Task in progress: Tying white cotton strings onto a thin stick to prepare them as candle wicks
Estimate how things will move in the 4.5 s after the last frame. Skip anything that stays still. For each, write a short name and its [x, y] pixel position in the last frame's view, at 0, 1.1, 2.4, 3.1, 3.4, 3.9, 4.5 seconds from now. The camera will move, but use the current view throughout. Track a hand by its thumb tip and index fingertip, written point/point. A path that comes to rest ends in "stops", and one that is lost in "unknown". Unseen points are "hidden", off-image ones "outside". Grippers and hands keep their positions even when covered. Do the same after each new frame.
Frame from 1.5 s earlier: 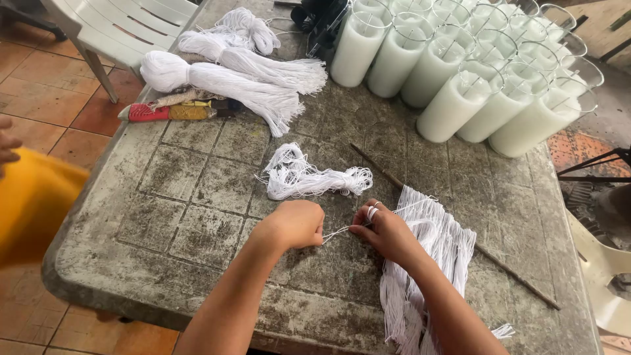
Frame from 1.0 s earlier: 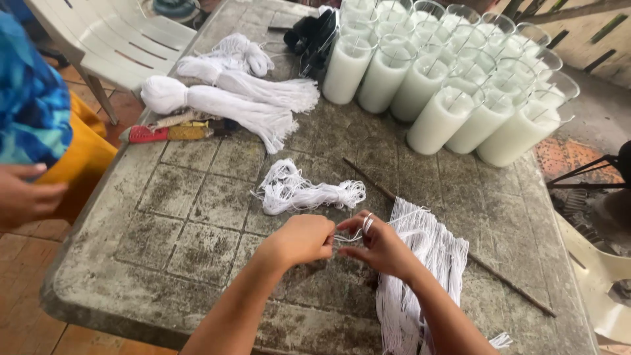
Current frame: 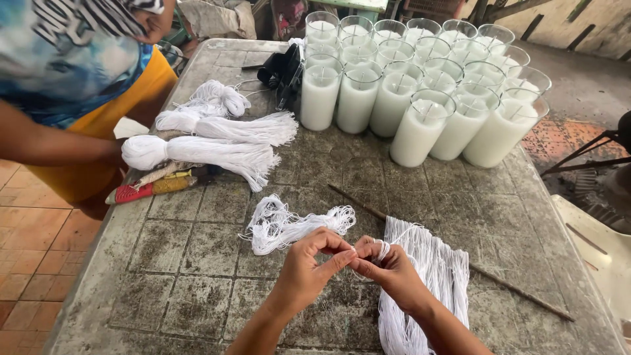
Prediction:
thin bunch of knotted white string loops: [384, 250] [394, 245] [462, 232] [491, 223] [485, 217] [385, 221] [344, 229]
single white cotton string: [354, 252] [362, 245] [416, 212] [390, 220] [384, 216] [325, 259] [321, 247]
left hand: [354, 255]/[353, 257] [360, 254]/[361, 252] [299, 224]/[303, 218] [320, 244]/[329, 242] [291, 244]/[286, 242] [299, 242]/[303, 240] [326, 258]/[334, 262]
right hand: [352, 262]/[350, 266] [362, 250]/[363, 264] [485, 194]/[483, 194] [449, 201]/[458, 203] [444, 200]/[453, 202] [350, 245]/[350, 219] [311, 253]/[307, 251]

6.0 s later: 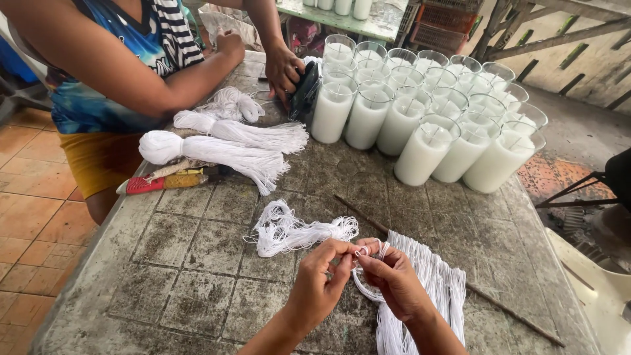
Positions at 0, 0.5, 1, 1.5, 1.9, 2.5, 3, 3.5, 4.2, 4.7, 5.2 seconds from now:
thin bunch of knotted white string loops: [367, 286] [364, 285] [361, 283] [352, 286] [380, 272] [366, 286] [373, 284] [370, 286] [438, 300] [393, 248] [406, 248]
single white cotton string: [361, 251] [352, 256] [347, 254] [354, 261] [344, 291] [350, 291] [369, 257] [371, 258] hidden hidden hidden
left hand: [351, 256]/[358, 254] [344, 252]/[345, 257] [337, 254]/[339, 261] [345, 249]/[343, 251] [337, 252]/[334, 247] [348, 262]/[346, 259] [371, 270]/[373, 253] [371, 271]/[375, 249] [335, 240]/[329, 213] [340, 243]/[342, 233] [341, 246]/[344, 234]
right hand: [362, 259]/[363, 257] [361, 252]/[369, 260] [364, 248]/[355, 254] [342, 282]/[348, 284] [393, 236]/[393, 243] [353, 255]/[347, 259] [369, 249]/[371, 253] [382, 244]/[350, 231] [563, 267]/[573, 303] [360, 258]/[360, 246] [367, 253]/[369, 251]

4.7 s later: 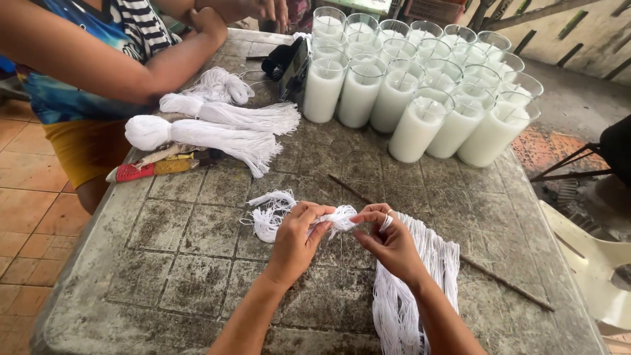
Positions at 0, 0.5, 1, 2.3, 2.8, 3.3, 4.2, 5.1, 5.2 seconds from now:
small tangled bundle of white strings: [294, 216] [292, 218] [294, 217] [279, 217] [259, 215] stops
thin bunch of knotted white string loops: [385, 224] [397, 223] [385, 223] [464, 231] [470, 226] [418, 248] [362, 240] [362, 247] [360, 248]
single white cotton string: hidden hidden hidden [418, 220] [379, 239] [335, 232] [341, 234] [346, 255] [345, 254]
left hand: [332, 221]/[334, 212] [334, 225]/[336, 212] [336, 225]/[339, 213] [313, 226]/[317, 234] [353, 260]/[373, 259] [313, 227]/[313, 221] [334, 259]/[326, 259] [338, 260]/[337, 255] [339, 258]/[337, 252]
right hand: [352, 235]/[352, 224] [359, 230]/[361, 228] [352, 231]/[353, 224] [533, 207]/[541, 217] [422, 208]/[429, 210] [352, 245]/[353, 233] [334, 262]/[332, 240] [345, 252]/[346, 270] [342, 254]/[344, 274]

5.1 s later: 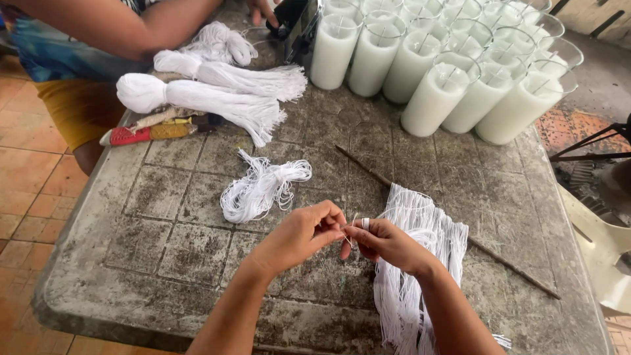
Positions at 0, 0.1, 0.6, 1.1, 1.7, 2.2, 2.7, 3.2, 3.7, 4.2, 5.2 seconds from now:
thin bunch of knotted white string loops: [366, 225] [364, 226] [362, 229] [372, 221] [436, 248] [394, 204] [385, 207] [391, 214] [389, 214] [401, 205] [380, 215]
single white cotton string: [349, 232] [348, 231] [339, 229] [350, 213] [353, 198] [361, 213] [349, 217] [345, 222] [351, 218] [358, 196] [353, 213]
left hand: [341, 237]/[339, 232] [341, 235]/[340, 229] [333, 207]/[339, 203] [349, 215]/[352, 191] [303, 198]/[304, 204] [346, 221]/[348, 227] [342, 214]/[342, 215] [354, 223]/[357, 219] [353, 227]/[354, 212] [329, 200]/[311, 192] [349, 219]/[353, 206]
right hand: [348, 229]/[348, 247] [345, 231]/[346, 251] [339, 237]/[343, 253] [345, 232]/[347, 232] [425, 197]/[432, 199] [359, 212]/[365, 209] [353, 216]/[355, 209] [353, 232]/[352, 227] [354, 225]/[357, 222] [374, 204]/[368, 201] [365, 209]/[360, 222]

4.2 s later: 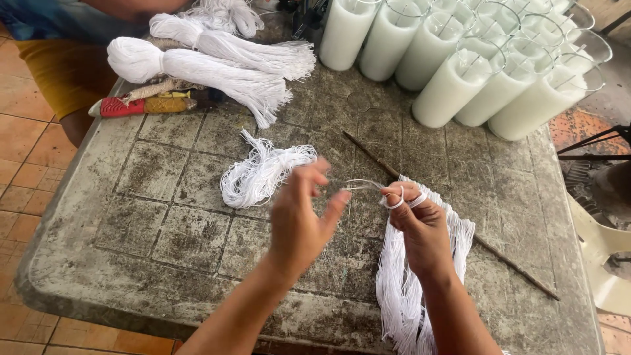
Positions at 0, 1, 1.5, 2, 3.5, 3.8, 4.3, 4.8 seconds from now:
thin bunch of knotted white string loops: [418, 199] [392, 208] [384, 207] [394, 211] [378, 232] [384, 216] [393, 220] [400, 219]
single white cotton string: [373, 187] [366, 204] [362, 210] [359, 205] [364, 218] [358, 214] [377, 217] [356, 218]
left hand: [346, 191]/[326, 180] [363, 211]/[369, 198] [355, 208]/[354, 207] [350, 206]/[349, 207] [358, 229]/[359, 232] [351, 210]/[350, 211] [380, 223]/[377, 226] [373, 232]/[344, 178]
right hand: [390, 196]/[383, 193] [377, 201]/[371, 214] [374, 206]/[367, 223] [364, 209]/[359, 197] [382, 208]/[354, 215] [351, 226]/[355, 225] [409, 200]/[385, 202] [430, 200]/[413, 173]

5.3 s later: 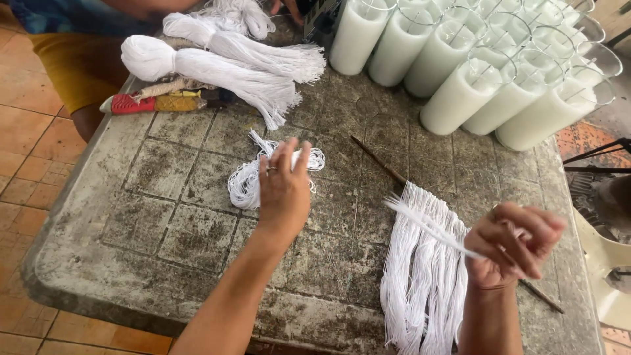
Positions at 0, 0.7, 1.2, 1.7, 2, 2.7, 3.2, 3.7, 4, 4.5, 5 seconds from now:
small tangled bundle of white strings: [260, 176] [314, 193] [287, 191] [295, 188] stops
thin bunch of knotted white string loops: [439, 233] [396, 213] [465, 224] [458, 216] [494, 188] [372, 214] [361, 222] [384, 217] [485, 198] [404, 209] [412, 211]
single white cotton string: hidden hidden [399, 182] [401, 212] [374, 210] [333, 226] [348, 229] [360, 216] [392, 192] [367, 205] [379, 216]
left hand: [300, 176]/[306, 144] [339, 203]/[342, 188] [276, 184]/[282, 170] [383, 238]/[392, 194] [330, 218]/[328, 209] [306, 219]/[302, 217] [341, 238]/[328, 237] [356, 238]/[364, 192] [334, 202]/[345, 211] [348, 212]/[350, 213] [367, 225]/[373, 228]
right hand: [560, 231]/[560, 227] [356, 235]/[363, 214] [504, 178]/[505, 185] [420, 200]/[422, 199] [463, 194]/[467, 182] [349, 231]/[358, 225] [341, 243]/[339, 226] [343, 226]/[348, 224] [450, 177]/[451, 195] [362, 221]/[374, 217] [372, 216]/[374, 210]

